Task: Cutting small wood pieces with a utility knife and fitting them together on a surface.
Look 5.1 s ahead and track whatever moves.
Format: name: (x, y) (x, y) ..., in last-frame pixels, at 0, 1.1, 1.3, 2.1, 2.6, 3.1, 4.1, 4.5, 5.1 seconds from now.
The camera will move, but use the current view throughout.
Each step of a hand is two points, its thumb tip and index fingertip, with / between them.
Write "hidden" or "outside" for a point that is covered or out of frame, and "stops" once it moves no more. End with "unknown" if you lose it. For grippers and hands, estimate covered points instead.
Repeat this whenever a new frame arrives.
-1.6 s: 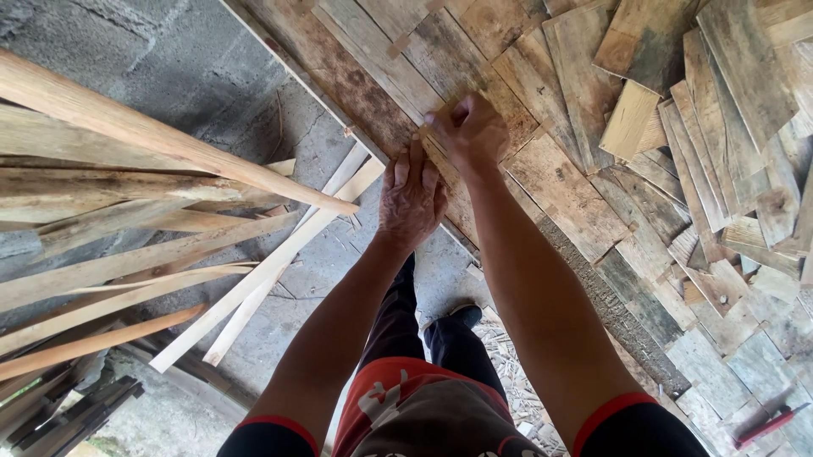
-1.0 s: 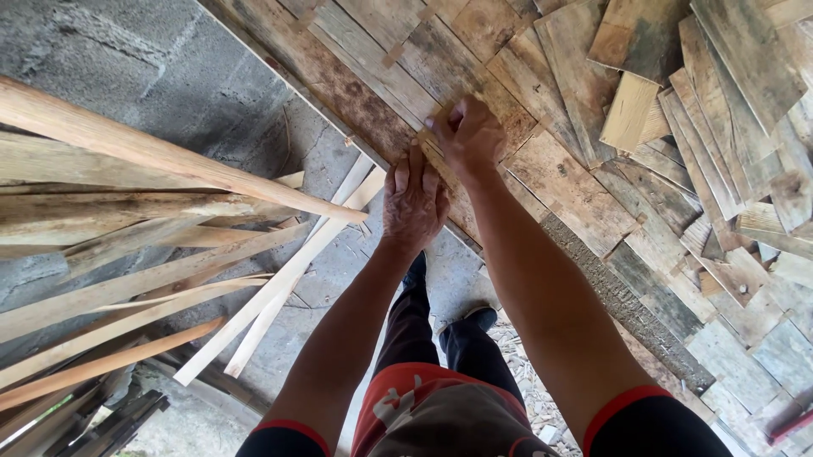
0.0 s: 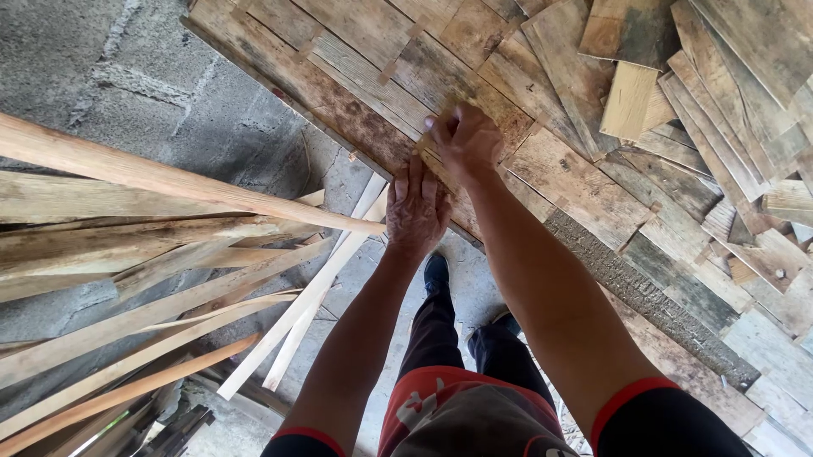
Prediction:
narrow brown wood strip: hidden outside outside outside outside outside outside outside (808, 198)
left hand: (444, 197)/(427, 163) (441, 286)/(418, 253) (419, 347)/(401, 345) (501, 381)/(472, 366) (625, 321)/(608, 318) (710, 161)/(691, 160) (613, 290)/(602, 288) (606, 298)/(596, 293) (641, 273)/(636, 269)
right hand: (427, 121)/(445, 125) (458, 165)/(465, 164) (501, 315)/(510, 315) (551, 441)/(548, 443) outside (621, 455)/(612, 434) outside outside outside

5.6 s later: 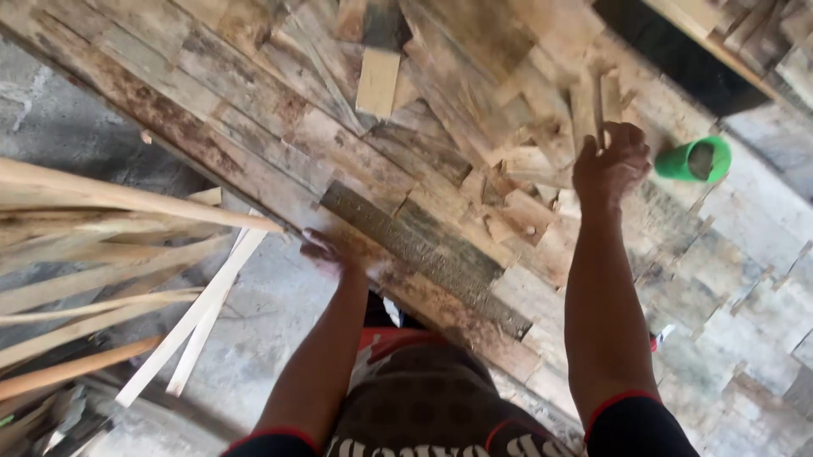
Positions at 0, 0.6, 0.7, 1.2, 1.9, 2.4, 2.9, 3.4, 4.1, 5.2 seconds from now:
narrow brown wood strip: (583, 117) (597, 145) stops
pale grey-tan wood strip: hidden outside outside outside (420, 182) (402, 232) (400, 226) (408, 251) (574, 150) (583, 144)
left hand: (310, 220)/(306, 234) (339, 232)/(308, 270) (338, 229)/(313, 267) (330, 236)/(308, 274) (334, 226)/(310, 253) (361, 221)/(321, 244) (351, 228)/(314, 250) (337, 230)/(311, 251) (331, 229)/(319, 255) (327, 231)/(314, 266)
right hand: (590, 143)/(602, 129) outside outside outside (489, 213)/(482, 220) (454, 258)/(457, 258) (449, 257)/(455, 259) (464, 276)/(467, 273) (622, 197)/(639, 198) outside

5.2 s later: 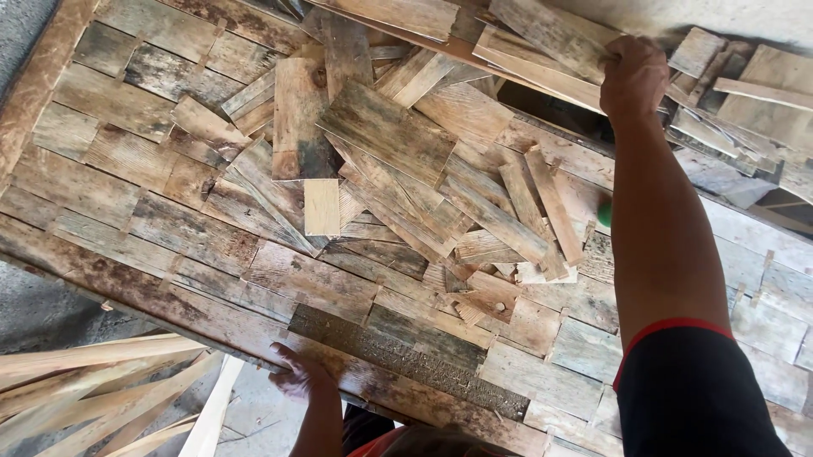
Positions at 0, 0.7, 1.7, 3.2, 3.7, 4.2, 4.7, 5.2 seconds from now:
wide mottled olive wood strip: (556, 33) (459, 174) (373, 309) (372, 319) (369, 318) (373, 320) (374, 325) (371, 330)
left hand: (273, 344)/(269, 379) (274, 364)/(264, 392) (321, 317)/(295, 339) (334, 315)/(296, 342) (338, 335)/(304, 335) (375, 330)/(351, 303) (390, 338)/(350, 305) (395, 339)/(341, 310)
right hand: (604, 64)/(607, 50) (495, 239)/(491, 228) (419, 325)/(420, 314) (394, 385)/(404, 355) (396, 383)/(404, 354) (397, 379)/(406, 350) (400, 381)/(407, 353) (619, 395)/(664, 396)

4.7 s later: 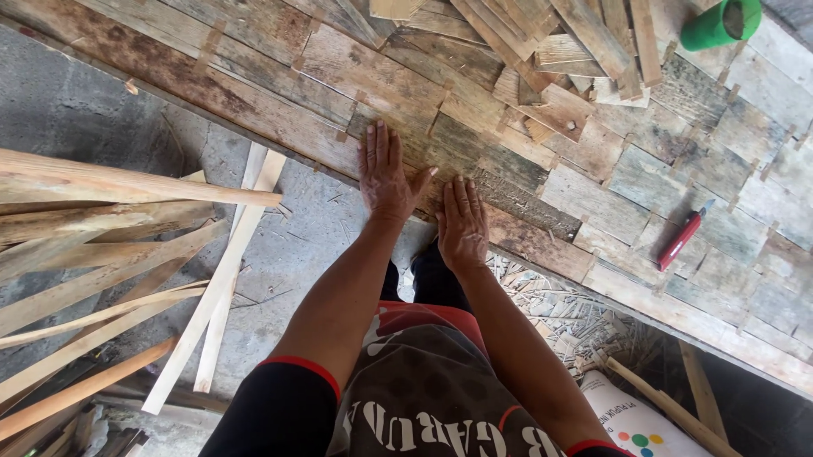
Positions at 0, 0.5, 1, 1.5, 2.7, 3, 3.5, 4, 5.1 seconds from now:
red utility knife: (681, 239) (681, 239) (686, 228) (571, 164) (350, 141) (348, 139) (349, 141) (348, 141) (359, 122)
wide mottled olive wood strip: (417, 150) (414, 152) (399, 157) (393, 160) (369, 161) (368, 159) (369, 160) (368, 160) (368, 147)
left hand: (433, 166)/(391, 127) (439, 167)/(382, 132) (419, 160)/(388, 128) (414, 170)/(380, 139) (402, 169)/(360, 146) (401, 168)/(360, 146) (402, 168)/(360, 147) (401, 169)/(361, 147) (396, 161)/(332, 145)
right hand: (442, 210)/(451, 182) (648, 243)/(694, 241) (669, 246)/(683, 250) (575, 176)/(564, 173) (403, 154)/(363, 126) (401, 155)/(360, 127) (402, 158)/(362, 130) (397, 158)/(360, 131) (407, 142)/(372, 108)

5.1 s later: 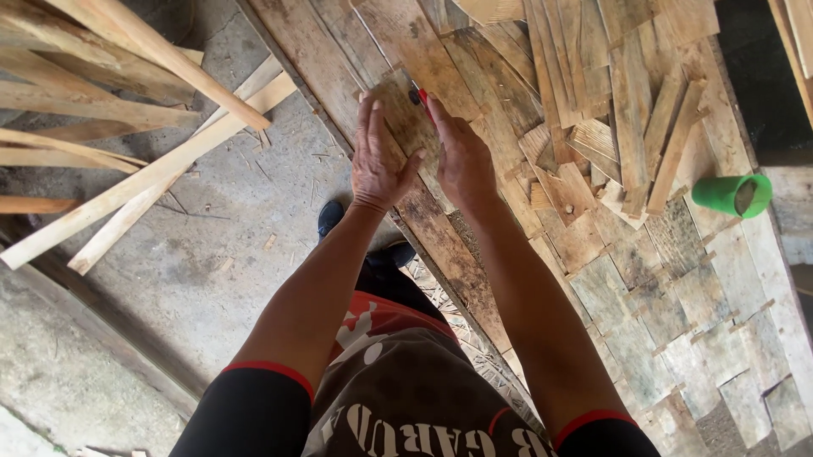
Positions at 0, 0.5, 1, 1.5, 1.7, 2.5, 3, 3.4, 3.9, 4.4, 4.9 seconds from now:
red utility knife: (423, 98) (480, 97) (605, 261) (642, 342) (636, 325) (620, 308) (620, 309) (614, 312) (609, 319) (601, 322) (590, 327)
wide mottled olive wood strip: (410, 124) (444, 120) (539, 256) (579, 314) (589, 309) (599, 313) stops
left hand: (426, 153)/(380, 102) (438, 142)/(430, 110) (533, 246)/(552, 230) (584, 310)/(594, 299) (596, 304)/(605, 293) (558, 337)/(603, 310) stops
right hand: (446, 141)/(437, 91) (490, 156)/(496, 99) (573, 294)/(616, 271) (612, 353)/(649, 349) (613, 341)/(641, 330) (591, 329)/(624, 311) (592, 326)/(622, 314) (585, 330)/(617, 316) (575, 339)/(612, 325) (566, 335)/(605, 329) (555, 345)/(594, 334)

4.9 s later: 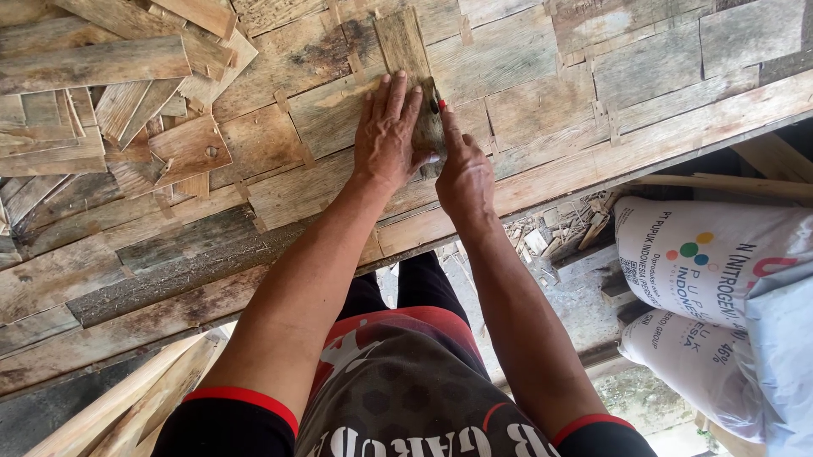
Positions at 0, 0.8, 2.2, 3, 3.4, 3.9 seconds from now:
red utility knife: (442, 105) (449, 134) (460, 181) (471, 204) (440, 91) (445, 103)
left hand: (436, 165)/(415, 84) (438, 162)/(416, 83) (434, 159)/(435, 92) (434, 160)/(434, 93) (438, 170)/(414, 84) (438, 169)/(417, 87)
right hand: (462, 163)/(451, 104) (467, 187)/(459, 133) (476, 228)/(469, 181) (489, 252)/(478, 205) (465, 138)/(449, 88) (463, 157)/(455, 101)

